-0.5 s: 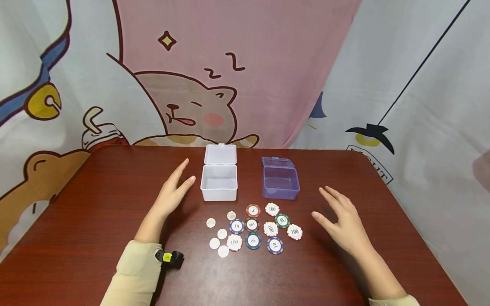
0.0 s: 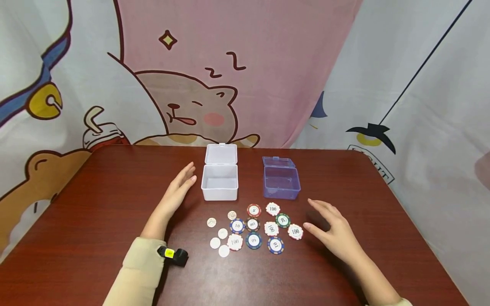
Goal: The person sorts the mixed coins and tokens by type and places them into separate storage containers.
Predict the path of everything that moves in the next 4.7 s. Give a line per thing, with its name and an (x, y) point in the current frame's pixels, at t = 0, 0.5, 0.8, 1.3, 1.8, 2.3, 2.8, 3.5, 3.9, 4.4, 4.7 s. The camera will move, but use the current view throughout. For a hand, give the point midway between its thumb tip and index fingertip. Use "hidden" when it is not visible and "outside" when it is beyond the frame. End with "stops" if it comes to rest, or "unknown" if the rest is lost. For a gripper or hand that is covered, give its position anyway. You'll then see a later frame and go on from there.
white 100 poker chip: (296, 231) (296, 231) (296, 231) (295, 231) (296, 232) (297, 229) (293, 221) (277, 210) (266, 203) (256, 197) (249, 191)
left hand: (199, 170) (204, 172) (207, 173) (208, 174) unknown
right hand: (312, 213) (305, 225) (304, 229) (301, 232) (301, 234) (302, 231) (297, 223) (282, 213) (271, 206) (261, 199) (253, 193)

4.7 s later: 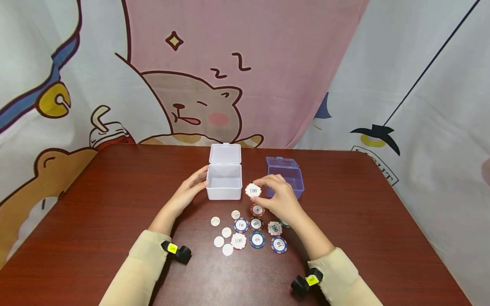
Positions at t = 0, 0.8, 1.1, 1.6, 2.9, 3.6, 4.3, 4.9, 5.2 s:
white 100 poker chip: (253, 190) (239, 177) (236, 176) (233, 175) (232, 183) stops
right hand: (257, 193) (244, 179) (241, 177) (237, 176) (235, 176) (245, 184) (248, 205) (247, 222) (250, 220)

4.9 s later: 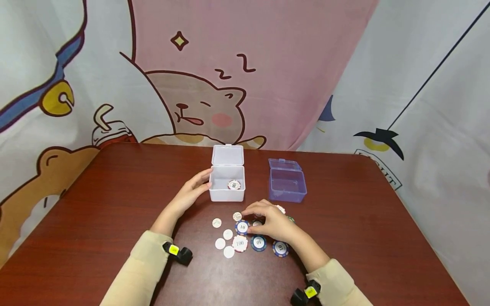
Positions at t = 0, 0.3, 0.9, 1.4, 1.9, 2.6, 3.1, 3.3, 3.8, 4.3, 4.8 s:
blue 10 poker chip: (243, 227) (243, 227) (243, 227) (242, 227) (242, 227) (243, 224) (245, 218) (245, 213) (244, 196) (239, 183) (235, 177)
right hand: (249, 224) (252, 223) (249, 228) (248, 230) (247, 230) (248, 226) (250, 220) (251, 215) (249, 198) (245, 187) (240, 180)

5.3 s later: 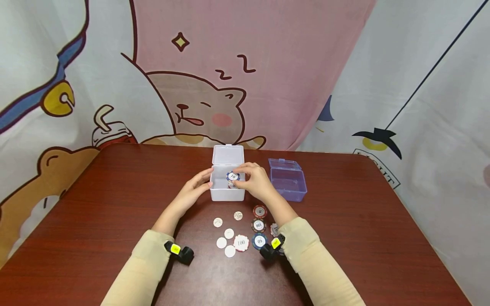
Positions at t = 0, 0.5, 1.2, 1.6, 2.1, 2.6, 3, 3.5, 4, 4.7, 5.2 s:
blue 10 poker chip: (233, 176) (231, 187) stops
white 100 poker chip: (241, 243) (241, 243) (241, 243) (241, 243) (241, 243) (241, 243) (241, 243) (241, 244) (242, 242) (244, 231) (246, 218)
right hand: (238, 178) (238, 178) (240, 183) (241, 196) (242, 217) (245, 239) (245, 245) (245, 248) (245, 246) (247, 234) (249, 219)

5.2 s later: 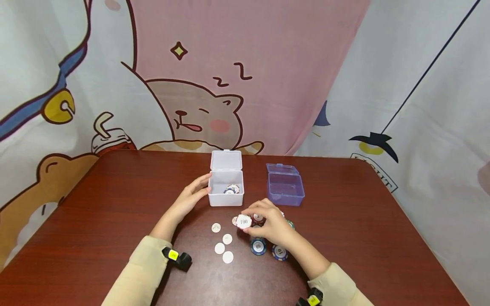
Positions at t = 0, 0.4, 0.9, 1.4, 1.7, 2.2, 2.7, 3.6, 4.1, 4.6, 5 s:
white 100 poker chip: (243, 222) (240, 208) (238, 191) (236, 182) (234, 181) (232, 179) (232, 179) (232, 187) stops
right hand: (247, 223) (245, 210) (242, 192) (240, 182) (238, 181) (236, 180) (236, 180) (239, 184) (242, 197) (249, 214) (254, 223)

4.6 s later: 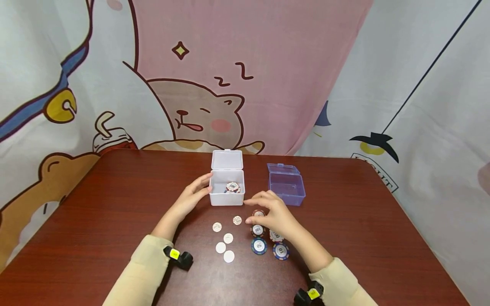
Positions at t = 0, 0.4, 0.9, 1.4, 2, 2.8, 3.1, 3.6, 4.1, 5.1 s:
teal-blue 50 poker chip: (259, 246) (259, 246) (259, 246) (259, 246) (259, 245) (260, 246) (260, 246) (258, 243) (257, 231) (246, 200)
right hand: (250, 213) (255, 222) (259, 235) (261, 246) (261, 247) (261, 249) (261, 249) (260, 245) (258, 233) (248, 201)

